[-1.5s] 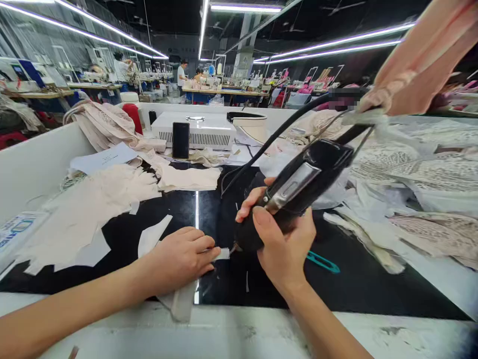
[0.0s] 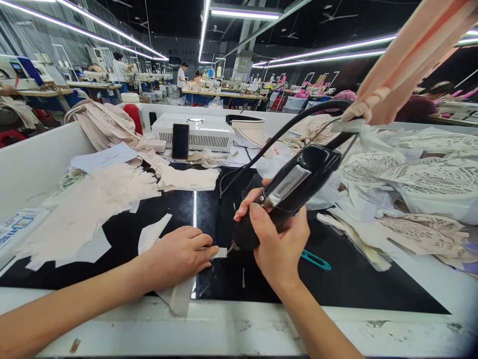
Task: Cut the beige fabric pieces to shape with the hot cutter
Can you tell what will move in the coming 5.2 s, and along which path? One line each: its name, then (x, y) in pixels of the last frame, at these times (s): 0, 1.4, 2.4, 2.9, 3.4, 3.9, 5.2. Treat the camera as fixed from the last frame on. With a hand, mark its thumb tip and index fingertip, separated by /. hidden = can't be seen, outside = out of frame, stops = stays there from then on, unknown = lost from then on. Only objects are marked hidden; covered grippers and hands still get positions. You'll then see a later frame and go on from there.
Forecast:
black hot cutter: (288, 194) (274, 181) (277, 185) (273, 192) (287, 194) (290, 201) (288, 197)
beige fabric piece: (172, 269) hidden (171, 266) (170, 265) (170, 264) (171, 256) (183, 244)
right hand: (247, 202)/(262, 194) (235, 189)/(252, 175) (239, 193)/(256, 179) (233, 202)/(249, 185) (246, 202)/(264, 186) (243, 209)/(265, 191) (241, 205)/(262, 187)

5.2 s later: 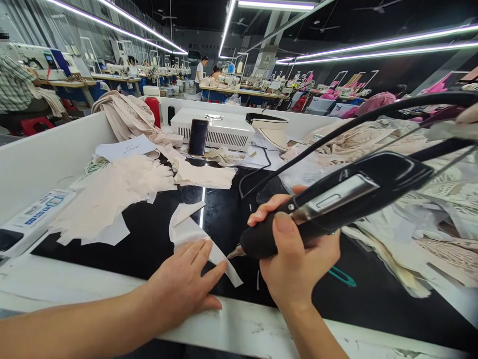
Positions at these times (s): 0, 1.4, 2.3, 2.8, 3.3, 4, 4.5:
black hot cutter: (330, 204) (292, 189) (284, 190) (284, 182) (353, 213) (349, 228) (351, 226)
beige fabric piece: (196, 239) (196, 237) (195, 237) (206, 248) (203, 253) (197, 244) (198, 241)
left hand: (220, 308)/(223, 263) (211, 305)/(219, 266) (210, 310)/(218, 267) (183, 254)/(201, 252) (195, 273)/(198, 275) (217, 283)/(225, 286) (214, 277)/(223, 271)
right hand: (272, 207)/(296, 191) (243, 197)/(263, 191) (243, 195)/(260, 189) (247, 186)/(265, 183) (284, 219)/(301, 197) (279, 234)/(297, 210) (280, 234)/(298, 210)

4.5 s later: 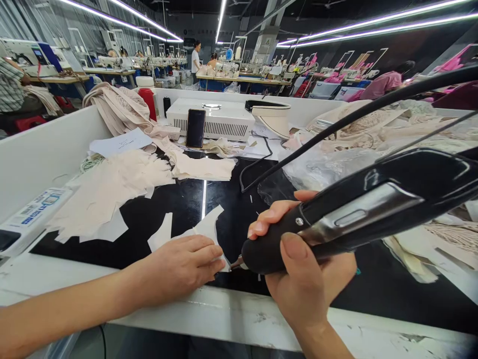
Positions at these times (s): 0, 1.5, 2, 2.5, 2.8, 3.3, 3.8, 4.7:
black hot cutter: (358, 212) (307, 211) (297, 202) (296, 186) (303, 203) (334, 204) (332, 205) (300, 184)
beige fabric piece: (198, 234) (198, 234) (198, 232) (197, 231) (198, 252) (201, 280) (198, 282) (195, 281)
left hand: (215, 270)/(224, 263) (213, 270)/(222, 263) (213, 270)/(221, 262) (214, 272)/(223, 261) (222, 314)/(230, 275) (208, 280)/(216, 265) (199, 272)/(218, 265) (205, 275)/(217, 265)
right hand: (279, 224)/(299, 198) (269, 212)/(295, 183) (256, 204)/(280, 180) (250, 191)/(272, 172) (254, 208)/(277, 184) (261, 219)/(283, 195) (254, 221)/(283, 204) (245, 195)/(267, 175)

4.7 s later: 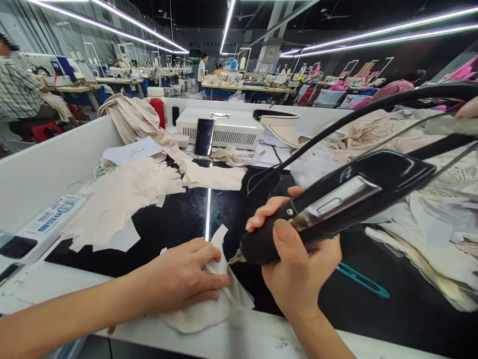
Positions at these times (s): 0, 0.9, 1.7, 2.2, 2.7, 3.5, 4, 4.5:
black hot cutter: hidden hidden hidden (250, 184) (248, 178) (392, 206) (375, 199) (375, 199)
beige fabric piece: (209, 299) (205, 296) (205, 295) (204, 293) (204, 294) (206, 308) (196, 299) hidden
teal thread snips: (359, 279) (359, 279) (359, 279) (359, 279) (359, 279) (359, 279) (329, 263) (350, 277)
left hand: (219, 293)/(232, 282) (214, 260)/(223, 260) (205, 265)/(219, 266) (205, 266)/(219, 267) (204, 266)/(219, 266) (232, 280)/(230, 276) (228, 268)/(215, 272) unknown
right hand: (271, 213)/(291, 192) (262, 216)/(286, 195) (252, 205)/(271, 187) (244, 196)/(263, 180) (239, 193)/(254, 187) (296, 243)/(307, 201) (336, 272)/(329, 258) (360, 284)/(359, 292)

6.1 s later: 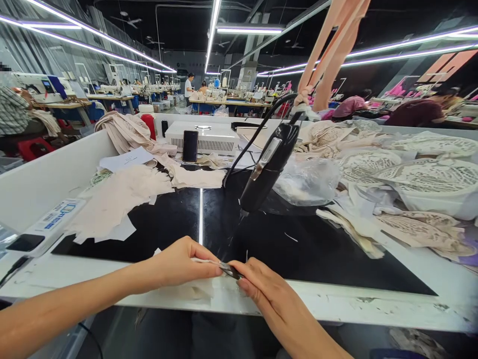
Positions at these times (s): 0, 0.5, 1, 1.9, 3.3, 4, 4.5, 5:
beige fabric piece: (190, 287) (190, 287) (191, 287) (191, 288) (190, 289) (204, 278) (182, 259) (184, 197)
teal thread snips: (232, 271) (230, 270) (229, 270) (226, 272) (226, 273) (282, 241) (291, 240) (291, 240)
left hand: (221, 271)/(224, 282) (221, 269)/(223, 279) (220, 270)/(221, 283) (219, 274)/(207, 289) (223, 279)/(218, 298) (225, 272)/(230, 269) (192, 236)/(196, 235) (169, 172)/(170, 179)
right hand: (240, 273)/(222, 265) (239, 273)/(222, 264) (236, 271)/(220, 265) (232, 272)/(222, 282) (234, 274)/(218, 267) (279, 246)/(276, 230) unknown

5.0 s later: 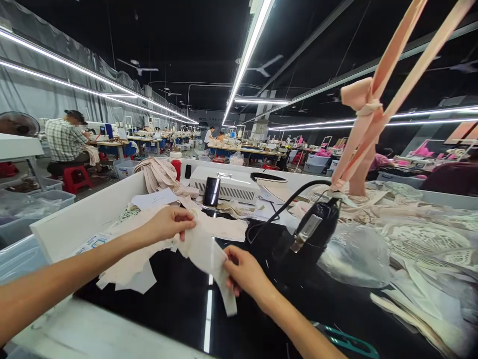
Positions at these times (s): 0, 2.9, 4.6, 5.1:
beige fabric piece: (205, 249) (145, 233) stops
left hand: (197, 223)/(195, 228) (120, 222)/(127, 219) (124, 229)/(120, 227) (125, 220)/(120, 221)

